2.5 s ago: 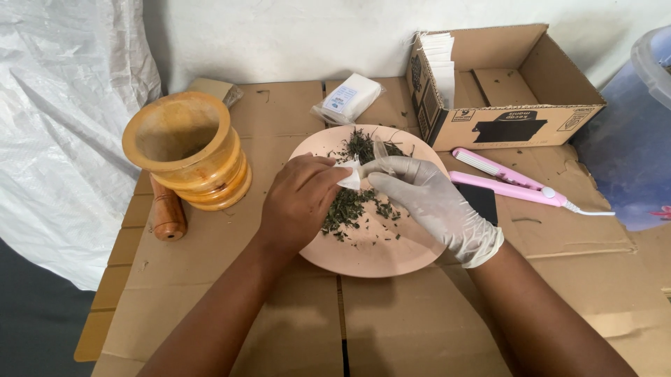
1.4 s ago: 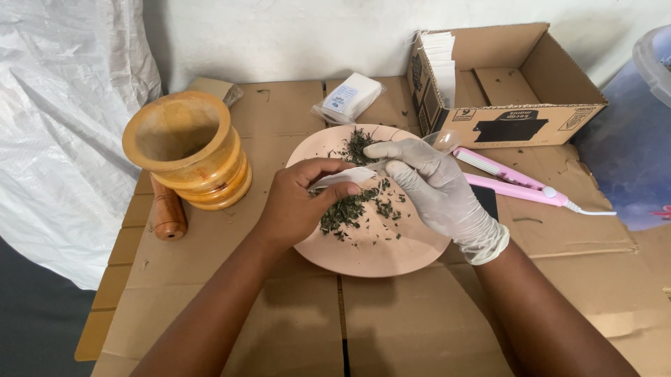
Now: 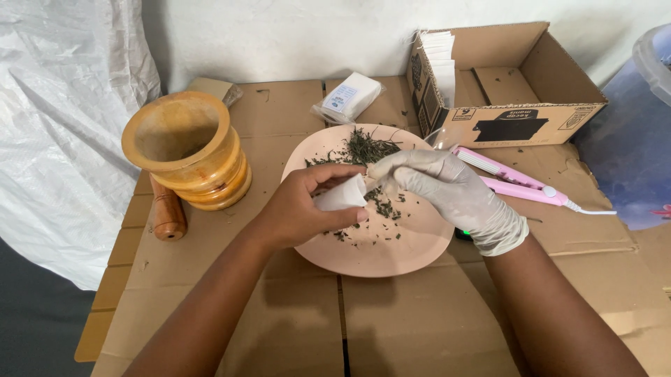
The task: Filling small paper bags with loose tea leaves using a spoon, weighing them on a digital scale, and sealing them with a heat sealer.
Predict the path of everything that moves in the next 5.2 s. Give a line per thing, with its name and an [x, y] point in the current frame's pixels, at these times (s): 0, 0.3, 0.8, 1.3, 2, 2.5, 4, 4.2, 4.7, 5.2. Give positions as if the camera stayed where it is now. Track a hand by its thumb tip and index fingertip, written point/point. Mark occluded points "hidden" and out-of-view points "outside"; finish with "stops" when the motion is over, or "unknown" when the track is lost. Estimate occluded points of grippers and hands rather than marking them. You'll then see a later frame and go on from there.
small white paper tea bag: [342, 195] [331, 185] [330, 184] [303, 165] [292, 163] [292, 164] [312, 168] [304, 166] [307, 173] [309, 175]
clear plastic spoon: [404, 165] [409, 153] [411, 148] [369, 162] [359, 188] [357, 173] [356, 190] [362, 198] [377, 178] [398, 169]
left hand: [364, 221]/[361, 174] [358, 201]/[350, 155] [346, 192]/[343, 156] [330, 170]/[305, 135] [316, 160]/[290, 141] [316, 160]/[287, 141] [323, 182]/[307, 146] [318, 176]/[300, 139] [322, 184]/[307, 138] [325, 185]/[309, 141]
right hand: [393, 171]/[369, 172] [395, 160]/[375, 157] [398, 156]/[381, 157] [394, 180]/[369, 163] [386, 192]/[368, 185] [399, 166]/[369, 165] [384, 176]/[377, 166] [381, 183]/[376, 170] [409, 157]/[407, 149] [437, 136]/[430, 131]

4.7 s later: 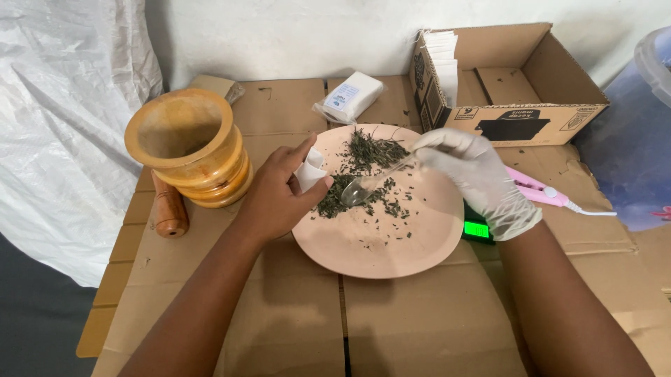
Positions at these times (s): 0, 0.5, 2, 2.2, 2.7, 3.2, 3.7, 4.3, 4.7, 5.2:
small white paper tea bag: [310, 171] [312, 173] [320, 176] [321, 175] [329, 178] [319, 177] [320, 179] [328, 186] stops
clear plastic spoon: [380, 176] [401, 168] [383, 169] [383, 169] [377, 172] [379, 170] [393, 157] [389, 156] [384, 163] [385, 164]
left hand: [325, 182]/[310, 136] [328, 183]/[312, 139] [332, 191]/[319, 147] [333, 190]/[319, 150] [340, 196]/[323, 159] [336, 189]/[318, 152] [337, 195]/[321, 155] [343, 198]/[331, 157] [345, 202]/[337, 159] [347, 198]/[337, 157]
right hand: [412, 155]/[410, 147] [440, 135]/[433, 130] [409, 147]/[415, 143] [413, 145]/[417, 142] [394, 157]/[399, 151] [405, 153]/[406, 144] [434, 136]/[432, 128] [423, 137]/[422, 131] [402, 157]/[403, 146] [399, 165]/[403, 160]

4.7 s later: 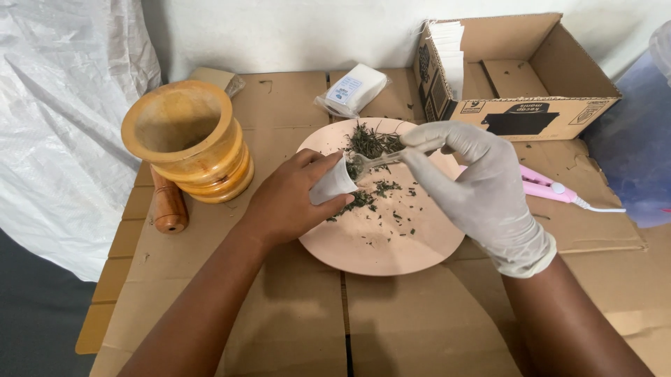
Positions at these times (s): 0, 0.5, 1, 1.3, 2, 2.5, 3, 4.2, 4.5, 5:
small white paper tea bag: [332, 182] [331, 178] [319, 158] [299, 139] [305, 145] [308, 148] [309, 153] [331, 171] [322, 169] [321, 166]
clear plastic spoon: [388, 158] [389, 159] [393, 155] [362, 190] [358, 184] [364, 161] [377, 173] [379, 166] [384, 159] [376, 172]
left hand: [347, 198]/[339, 154] [349, 193]/[339, 151] [333, 173]/[320, 137] [317, 153]/[309, 127] [330, 161]/[309, 131] [328, 165]/[308, 133] [329, 168]/[309, 135] [351, 182]/[336, 152] [338, 182]/[324, 151] [338, 177]/[324, 147]
right hand: [406, 152]/[407, 141] [403, 160]/[408, 155] [431, 138]/[427, 138] [383, 173]/[375, 170] [374, 170]/[368, 165] [383, 165]/[376, 154] [407, 153]/[400, 142] [403, 155]/[402, 147] [408, 146]/[403, 139] [404, 157]/[397, 154]

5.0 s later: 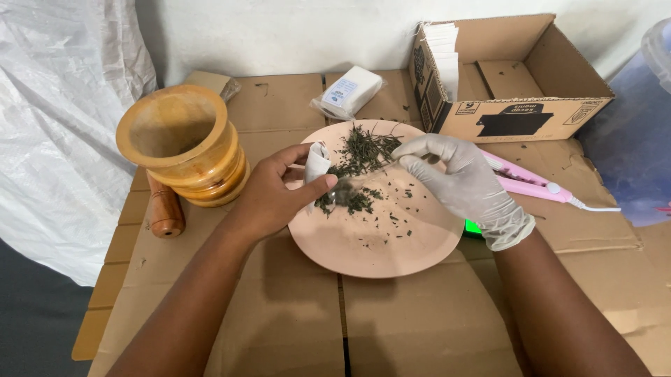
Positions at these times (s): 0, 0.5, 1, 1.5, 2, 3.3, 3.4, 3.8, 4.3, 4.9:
small white paper tea bag: [317, 169] [314, 166] [317, 167] [317, 169] [331, 176] [319, 166] [320, 166] [319, 166] [322, 177] [326, 184]
clear plastic spoon: [371, 175] [370, 172] [387, 176] [396, 163] [385, 166] [390, 158] [390, 159] [391, 155] [391, 153] [384, 160]
left hand: [334, 180]/[319, 150] [334, 178]/[319, 149] [335, 180]/[319, 152] [335, 181]/[319, 153] [349, 186]/[334, 159] [334, 184]/[319, 143] [333, 184]/[318, 144] [332, 186]/[319, 144] [337, 191]/[328, 148] [340, 196]/[338, 157]
right hand: [400, 159]/[392, 156] [400, 156]/[392, 152] [416, 158]/[408, 156] [431, 138]/[427, 137] [410, 148]/[410, 147] [414, 137]/[411, 136] [414, 140]/[410, 138] [423, 134]/[417, 132] [440, 129]/[433, 127] [412, 143]/[409, 141]

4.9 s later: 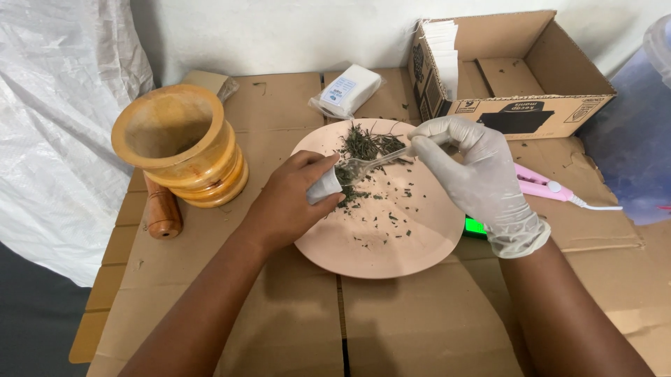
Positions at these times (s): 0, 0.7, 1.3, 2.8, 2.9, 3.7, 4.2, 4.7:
clear plastic spoon: [382, 160] [372, 171] [363, 176] [384, 169] [379, 171] [383, 165] [381, 166] [390, 170]
left hand: [338, 196]/[336, 157] [344, 194]/[340, 145] [351, 200]/[335, 138] [347, 197]/[337, 156] [346, 199]/[343, 157] [347, 191]/[335, 151] [348, 191]/[335, 150] [348, 193]/[340, 154]
right hand: [410, 142]/[407, 141] [384, 172]/[380, 158] [375, 183]/[362, 168] [400, 168]/[393, 139] [395, 170]/[385, 144] [410, 164]/[400, 136] [411, 167]/[397, 134] [420, 162]/[411, 136]

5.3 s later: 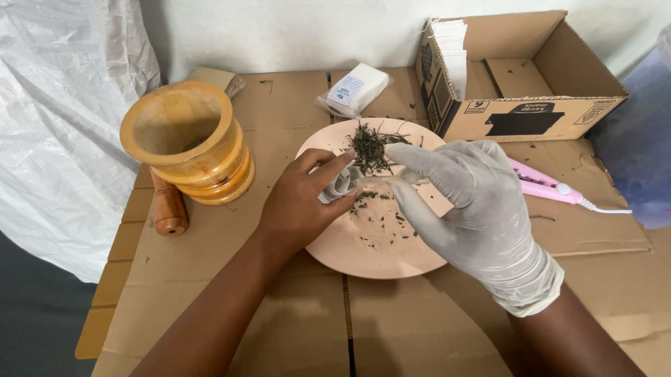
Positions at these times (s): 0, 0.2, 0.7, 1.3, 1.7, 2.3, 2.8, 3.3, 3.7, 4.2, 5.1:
small white paper tea bag: [339, 184] [332, 183] [338, 183] [335, 174] [337, 182] [351, 163] [340, 165] [346, 163] [345, 164] [348, 167] [350, 169]
clear plastic spoon: [384, 180] [398, 171] [385, 179] [376, 166] [370, 176] [397, 156] [395, 153] [383, 165] [389, 162] [375, 172] [381, 173]
left hand: [355, 192]/[352, 153] [353, 190]/[343, 147] [354, 190]/[347, 152] [347, 185]/[335, 137] [351, 186]/[346, 143] [327, 162]/[331, 161] [323, 161]/[327, 158] [330, 166]/[333, 155] [328, 165]/[331, 155] [331, 166]/[335, 158] [333, 166]/[338, 159]
right hand: [397, 180]/[392, 150] [425, 166]/[418, 137] [402, 177]/[400, 151] [401, 170]/[396, 147] [382, 178]/[376, 159] [424, 160]/[422, 150] [422, 156]/[420, 149] [407, 171]/[396, 165] [409, 171]/[406, 160] [390, 179]/[383, 169] [393, 178]/[383, 168]

